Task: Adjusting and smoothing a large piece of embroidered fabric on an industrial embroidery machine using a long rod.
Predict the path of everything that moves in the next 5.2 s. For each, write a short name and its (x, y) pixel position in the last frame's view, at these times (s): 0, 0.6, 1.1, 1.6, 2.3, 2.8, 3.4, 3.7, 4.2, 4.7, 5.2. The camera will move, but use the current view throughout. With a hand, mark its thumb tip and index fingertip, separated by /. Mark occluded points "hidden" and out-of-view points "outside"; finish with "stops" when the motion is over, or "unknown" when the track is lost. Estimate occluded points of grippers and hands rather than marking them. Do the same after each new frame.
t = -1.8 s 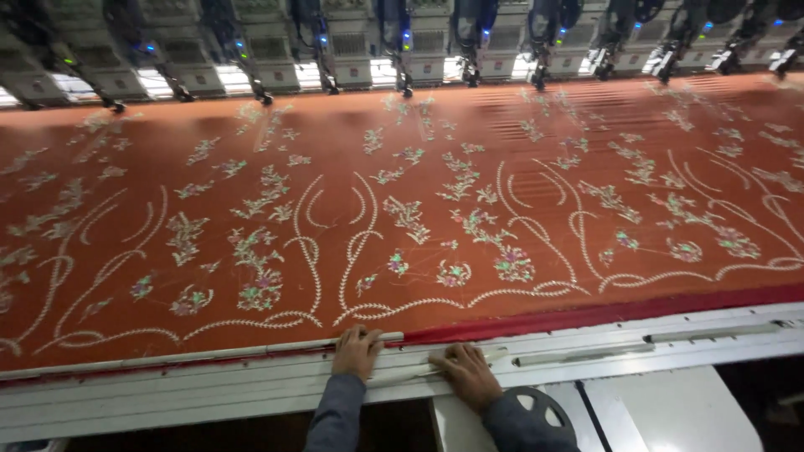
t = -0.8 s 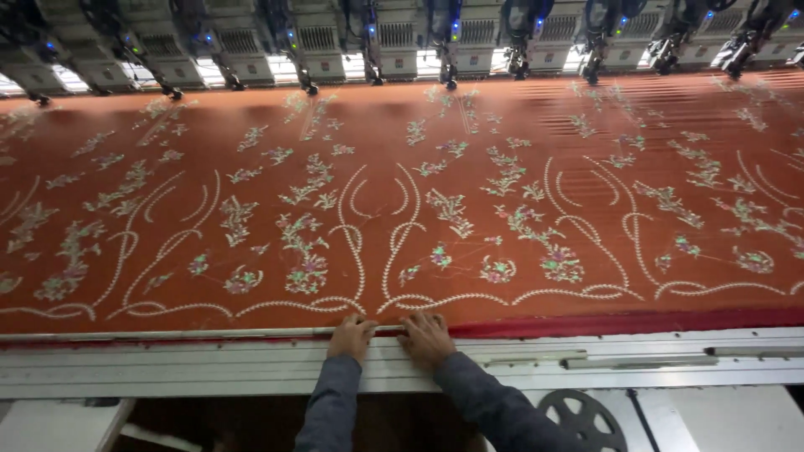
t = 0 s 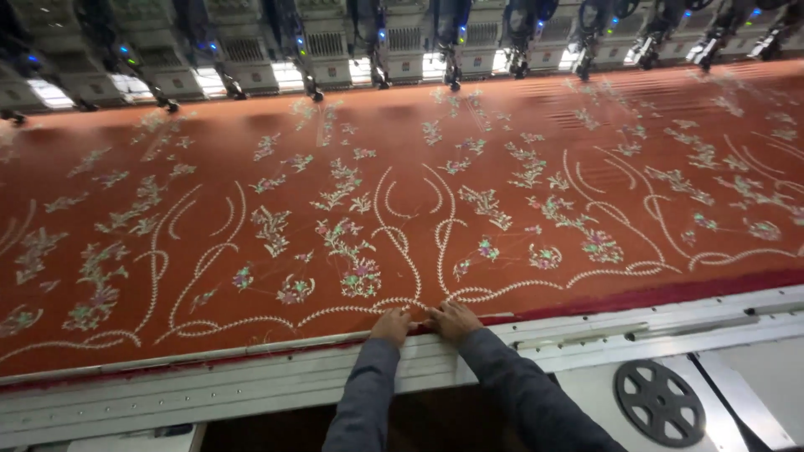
metal fabric clamp rod: (446, 321) (434, 341) (525, 341) (698, 327) stops
metal fabric clamp rod: (308, 343) (308, 343) (308, 343) (540, 316) (546, 320) (547, 309) (683, 304) outside outside stops
metal fabric clamp rod: hidden (450, 329) (450, 329) (450, 329) (450, 329) (450, 329) (450, 329) (450, 329) outside outside outside
left hand: (418, 321)/(410, 318) (357, 313)/(370, 318) (410, 318)/(410, 313) (518, 319)/(512, 311) (529, 323)/(513, 309) (522, 311)/(517, 301) (653, 287)/(636, 290) (779, 281)/(753, 274) outside outside outside
right hand: (422, 323)/(427, 314) (399, 350)/(401, 339) (490, 343)/(494, 321) (568, 321)/(564, 306) (546, 323)/(550, 312) (556, 310)/(551, 295) (699, 302)/(691, 296) outside outside outside outside

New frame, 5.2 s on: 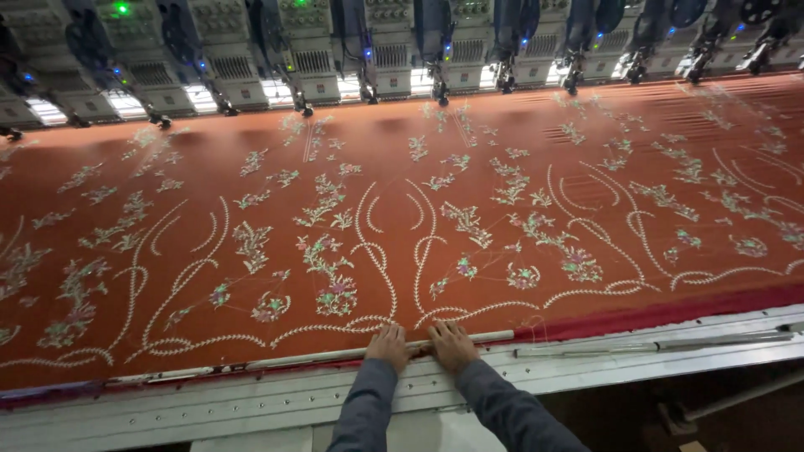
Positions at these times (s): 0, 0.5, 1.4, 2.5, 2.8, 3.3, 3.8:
metal fabric clamp rod: (446, 342) (443, 343) (449, 380) (442, 378) stops
metal fabric clamp rod: (312, 359) (312, 359) (312, 359) (284, 363) (288, 362) (288, 343) (258, 369)
left hand: (405, 347)/(402, 328) (402, 347)/(401, 334) (369, 346)/(364, 332) (321, 363)/(316, 343) (315, 362)/(309, 344) (317, 338)/(312, 342) (266, 352)/(261, 344)
right hand: (431, 343)/(429, 329) (431, 341)/(424, 331) (424, 394)/(421, 372) (313, 363)/(336, 346) (320, 362)/(335, 346) (327, 338)/(330, 340) (277, 371)/(279, 360)

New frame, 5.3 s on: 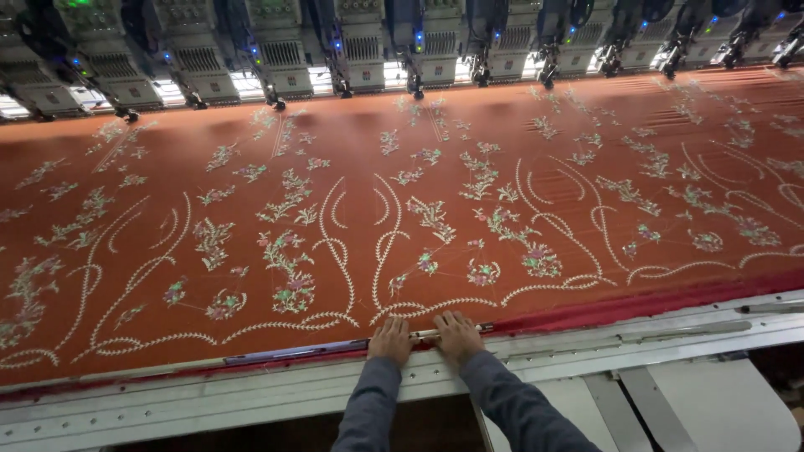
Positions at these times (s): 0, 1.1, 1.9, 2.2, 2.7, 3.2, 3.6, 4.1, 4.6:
shiny chrome clamp rod: (427, 334) (423, 323) (428, 359) stops
purple clamp rod: (295, 353) (295, 353) (306, 345) (309, 345) (302, 347) (312, 346) (316, 346) (320, 338) (307, 378)
left hand: (421, 338)/(406, 322) (396, 321)/(394, 316) (324, 344)/(323, 337) (312, 340)/(295, 307) (305, 345)/(307, 333) (306, 347)/(302, 343) (303, 348)/(306, 336) (301, 336)/(307, 334) (249, 337)/(251, 336)
right hand: (430, 340)/(436, 327) (422, 330)/(420, 314) (379, 359)/(389, 335) (311, 337)/(322, 312) (296, 348)/(307, 334) (312, 351)/(321, 335) (321, 346)/(322, 334) (322, 334)/(323, 326) (302, 383)/(305, 374)

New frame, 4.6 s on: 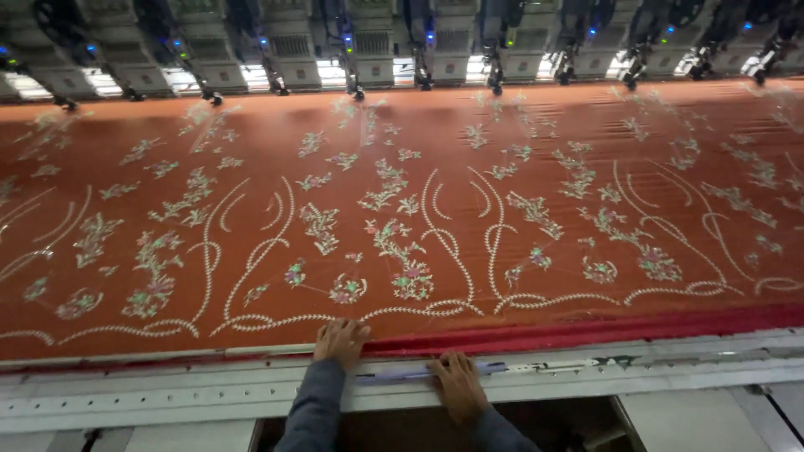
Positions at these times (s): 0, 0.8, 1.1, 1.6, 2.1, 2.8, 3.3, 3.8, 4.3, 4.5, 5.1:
purple clamp rod: (430, 373) (439, 381) (452, 378) stops
metal fabric clamp rod: (291, 350) (298, 350) (300, 350) (300, 350) (307, 349) (298, 352) (290, 380) (309, 380) stops
metal fabric clamp rod: hidden (167, 356) (167, 356) (167, 356) (167, 356) (167, 356) (167, 356) (168, 357) (195, 352) (195, 354) (208, 351)
left hand: (367, 328)/(362, 327) (332, 346)/(332, 341) (319, 350)/(320, 336) (308, 353)/(307, 336) (298, 352)/(302, 337) (278, 340)/(283, 332) (206, 345)/(210, 337) (170, 353)/(171, 339) (190, 358)/(194, 342) (184, 355)/(191, 346) (191, 356)/(188, 344)
right hand: (427, 377)/(426, 369) (407, 373)/(403, 344) (316, 356)/(322, 334) (297, 355)/(312, 340) (304, 353)/(316, 342) (312, 363)/(307, 347) (286, 393)/(299, 368) (209, 367)/(222, 348) (166, 358)/(190, 340) (169, 361)/(194, 351) (183, 359)/(192, 349)

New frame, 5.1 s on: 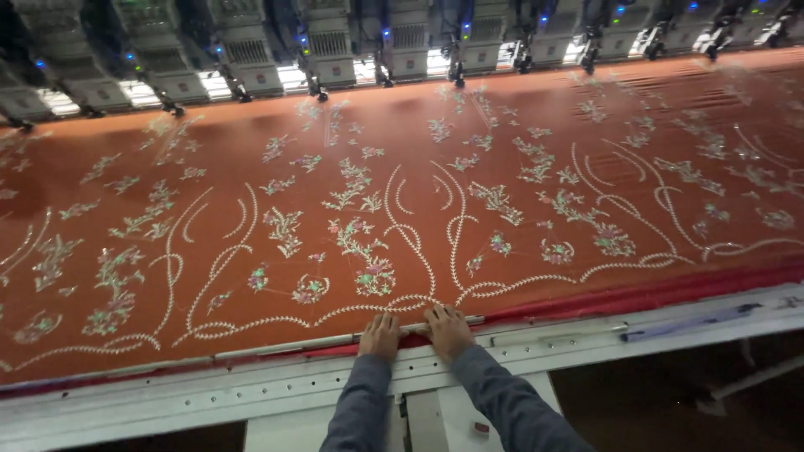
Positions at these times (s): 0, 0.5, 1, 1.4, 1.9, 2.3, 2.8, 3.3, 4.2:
metal fabric clamp rod: (418, 326) (417, 328) (417, 324) (426, 346) (416, 356) stops
metal fabric clamp rod: (284, 347) (284, 347) (284, 347) (284, 347) (284, 347) (284, 347) (292, 341) (297, 340) (303, 341)
left hand: (403, 332)/(397, 322) (399, 331)/(395, 325) (395, 324)/(390, 313) (378, 330)/(371, 332) (356, 347)/(353, 333) (331, 360)/(324, 348) (271, 336)/(275, 328) (272, 343)/(281, 334) (290, 346)/(288, 333)
right hand: (425, 330)/(427, 321) (418, 327)/(424, 322) (424, 330)/(425, 316) (412, 362)/(411, 346) (391, 365)/(401, 345) (353, 366)/(357, 349) (297, 336)/(302, 327) (294, 345)/(304, 334) (297, 340)/(305, 327)

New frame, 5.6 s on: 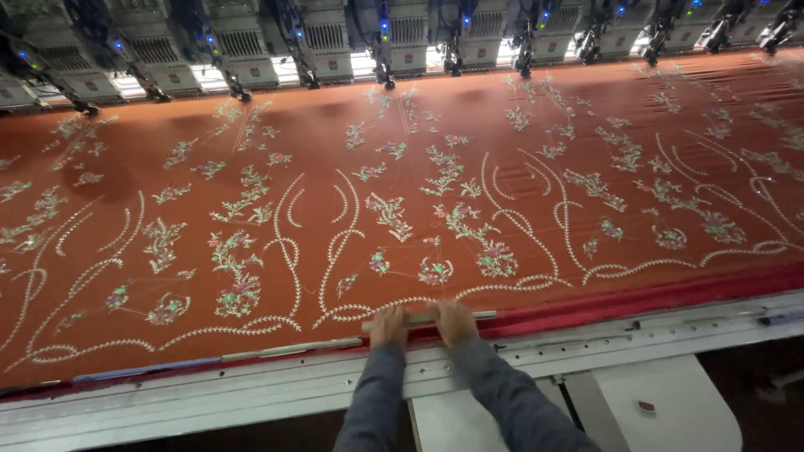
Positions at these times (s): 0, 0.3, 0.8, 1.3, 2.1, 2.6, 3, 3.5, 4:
metal fabric clamp rod: (430, 320) (434, 341) (431, 374) (425, 379) stops
metal fabric clamp rod: (291, 349) (291, 349) (291, 349) (309, 349) (313, 353) (317, 355) (316, 342) (301, 394) (317, 385)
light blue clamp rod: (148, 369) (148, 369) (148, 369) (148, 369) (148, 369) (148, 369) (148, 369) (148, 369) (180, 369)
left hand: (407, 317)/(404, 315) (395, 330)/(395, 318) (359, 344)/(350, 326) (289, 347)/(289, 326) (301, 361)/(298, 349) (290, 357)/(293, 342) (284, 338)/(287, 334) (232, 342)/(229, 341) (194, 366)/(193, 364)
right hand: (429, 309)/(438, 316) (434, 344)/(431, 342) (424, 387)/(424, 361) (322, 352)/(325, 337) (308, 360)/(317, 346) (314, 353)/(320, 342) (305, 345)/(314, 336) (282, 405)/(297, 383) (179, 373)/(203, 355)

